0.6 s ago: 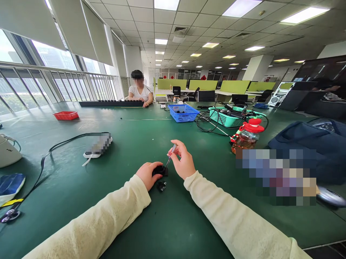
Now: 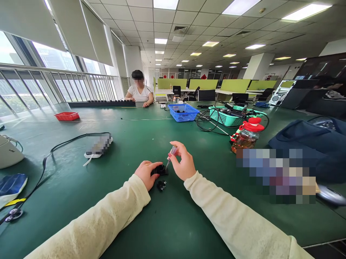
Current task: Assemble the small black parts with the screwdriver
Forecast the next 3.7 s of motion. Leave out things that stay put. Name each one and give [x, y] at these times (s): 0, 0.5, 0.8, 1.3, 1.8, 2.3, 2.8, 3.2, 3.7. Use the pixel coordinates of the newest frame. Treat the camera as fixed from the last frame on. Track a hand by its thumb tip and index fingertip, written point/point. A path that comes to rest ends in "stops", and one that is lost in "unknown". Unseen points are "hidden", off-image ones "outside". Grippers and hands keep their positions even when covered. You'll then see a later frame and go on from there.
clear-handled screwdriver: [170, 156] [170, 156] [163, 163] [158, 166] [165, 158] [167, 157] [178, 151] [180, 151] [178, 152]
black plastic housing: [161, 170] [161, 169] [158, 172] [160, 171] [162, 171] [162, 168] [160, 169] [160, 169] [151, 169]
flat black plastic cover: hidden hidden hidden hidden hidden hidden [146, 171] [140, 174] hidden
left hand: [156, 175]/[162, 163] [155, 174]/[160, 160] [156, 174]/[160, 162] [158, 170]/[161, 172] [155, 173]/[162, 165] [153, 168]/[162, 161] [148, 174]/[147, 165] [164, 184]/[168, 170] [150, 177]/[156, 176]
right hand: [171, 154]/[169, 144] [165, 157]/[168, 149] [159, 166]/[158, 160] [156, 168]/[149, 162] [164, 159]/[162, 151] [168, 155]/[167, 147] [182, 146]/[186, 140] [184, 145]/[188, 139] [181, 147]/[184, 141]

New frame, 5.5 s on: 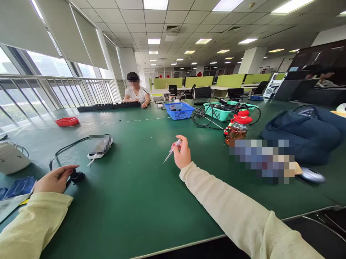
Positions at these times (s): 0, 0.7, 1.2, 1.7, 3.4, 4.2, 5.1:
black plastic housing: [78, 177] [78, 178] [79, 178] [79, 177] [77, 177] [163, 171] [161, 168]
left hand: [70, 167]/[75, 166] [73, 168]/[77, 168] [76, 171]/[79, 169] [67, 180]/[60, 186] [85, 174]/[75, 171] [163, 173]/[165, 167] [162, 170]/[163, 163]

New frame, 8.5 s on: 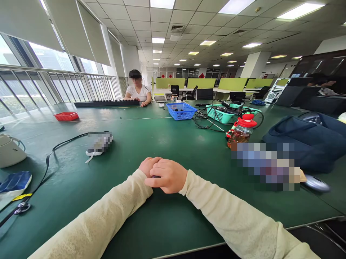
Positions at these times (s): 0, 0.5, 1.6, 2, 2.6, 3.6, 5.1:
clear-handled screwdriver: hidden hidden [169, 152] [173, 151] [169, 150] [174, 149] [176, 148]
right hand: [157, 176]/[147, 183] [161, 166]/[154, 167] [168, 151]/[167, 141] [173, 147]/[175, 138] [168, 149]/[169, 140] [174, 145]/[178, 140] [178, 144]/[182, 139]

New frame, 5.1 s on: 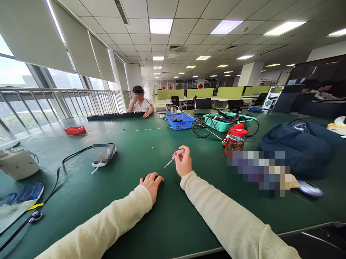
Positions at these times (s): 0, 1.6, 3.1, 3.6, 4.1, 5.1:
flat black plastic cover: hidden hidden [66, 177] [64, 181] [62, 184] hidden
left hand: [153, 189]/[163, 182] [82, 180]/[88, 178] [71, 174]/[72, 170] unknown

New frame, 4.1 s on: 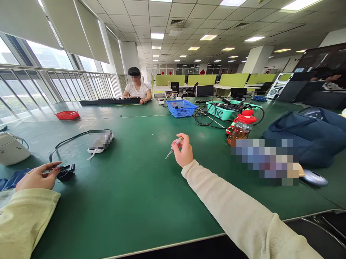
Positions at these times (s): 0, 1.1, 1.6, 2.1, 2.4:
left hand: [58, 165]/[56, 165] [66, 169]/[60, 169] unknown

